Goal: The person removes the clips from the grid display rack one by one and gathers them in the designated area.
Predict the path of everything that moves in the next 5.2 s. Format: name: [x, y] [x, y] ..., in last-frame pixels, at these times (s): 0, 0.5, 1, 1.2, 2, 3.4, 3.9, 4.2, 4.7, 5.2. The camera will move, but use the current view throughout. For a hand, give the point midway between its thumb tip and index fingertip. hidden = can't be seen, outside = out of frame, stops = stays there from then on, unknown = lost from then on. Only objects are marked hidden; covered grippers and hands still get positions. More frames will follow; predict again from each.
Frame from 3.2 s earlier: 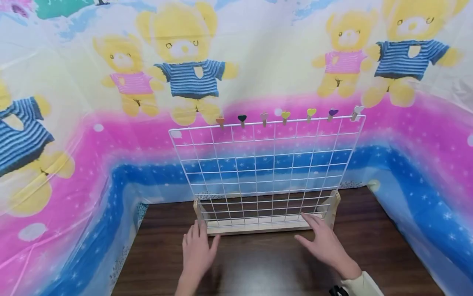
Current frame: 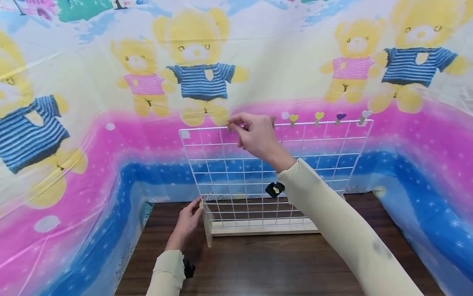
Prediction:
orange heart clip: [231, 126] [240, 165] [256, 204] [264, 216] [266, 248] [246, 256] stops
right hand: [224, 127] [235, 164] [250, 200] [257, 211] [258, 239] [240, 247] [239, 247] [242, 245] [251, 229] [254, 200]

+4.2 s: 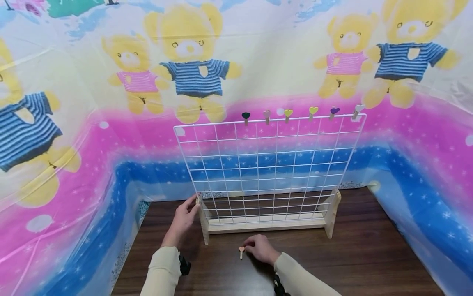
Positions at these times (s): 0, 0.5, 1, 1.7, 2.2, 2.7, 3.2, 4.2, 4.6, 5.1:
dark green heart clip: [246, 117] [246, 117] [246, 117] [246, 117] [246, 117] [246, 117] [246, 119] [255, 161] [257, 193] [260, 226]
right hand: [239, 242] [248, 225] [250, 197] [246, 141] [241, 119] [238, 117] [238, 120] [248, 160] [250, 190] [252, 220]

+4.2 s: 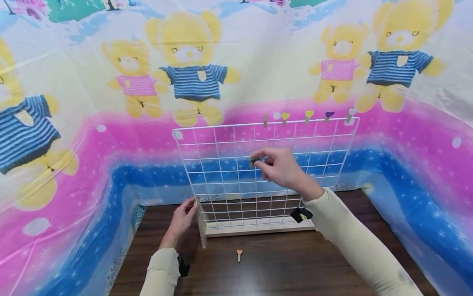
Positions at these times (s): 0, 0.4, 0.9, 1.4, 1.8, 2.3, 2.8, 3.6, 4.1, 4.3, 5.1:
dark green heart clip: [253, 163] [255, 194] [258, 228] [257, 238] [254, 248] [252, 251] stops
right hand: [246, 162] [249, 192] [250, 222] [251, 234] [248, 242] [247, 244] [247, 246] [245, 244] [248, 236] [250, 227] [261, 172]

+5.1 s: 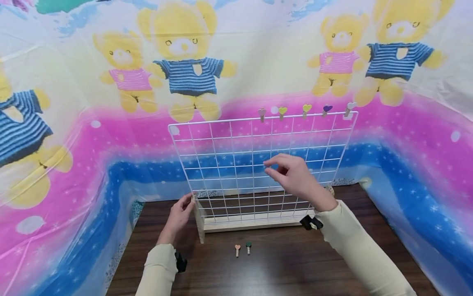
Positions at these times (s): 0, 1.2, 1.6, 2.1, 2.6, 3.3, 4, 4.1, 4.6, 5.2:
pink heart clip: [262, 114] [261, 114] [261, 114] [262, 114] [262, 116] [260, 123] [265, 167] [267, 177] [265, 205] [266, 228]
right hand: [258, 168] [254, 115] [252, 115] [252, 113] [254, 115] [254, 121] [257, 165] [258, 174] [258, 200] [258, 222]

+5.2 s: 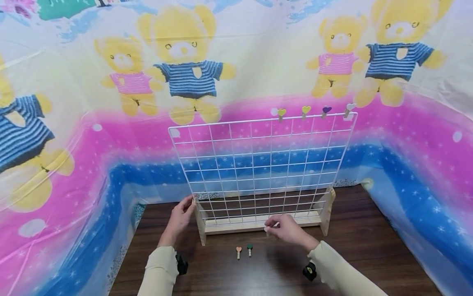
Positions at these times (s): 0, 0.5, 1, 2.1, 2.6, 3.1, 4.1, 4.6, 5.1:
pink heart clip: [267, 230] [265, 240] [262, 246] stops
right hand: [259, 224] [258, 232] [256, 238] [256, 237] [264, 220] [269, 197] [279, 124] [270, 113] [271, 114]

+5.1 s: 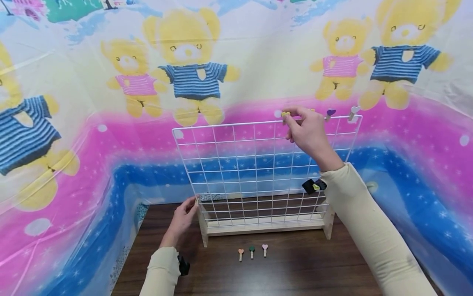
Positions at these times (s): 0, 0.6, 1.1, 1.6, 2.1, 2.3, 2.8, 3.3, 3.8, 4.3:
yellow heart clip: [285, 117] [289, 119] [285, 169] [282, 210] [279, 234] [277, 241] [276, 246] stops
right hand: [275, 116] [280, 119] [276, 166] [273, 205] [272, 227] [271, 234] [268, 239] [268, 240] [269, 239] [279, 218]

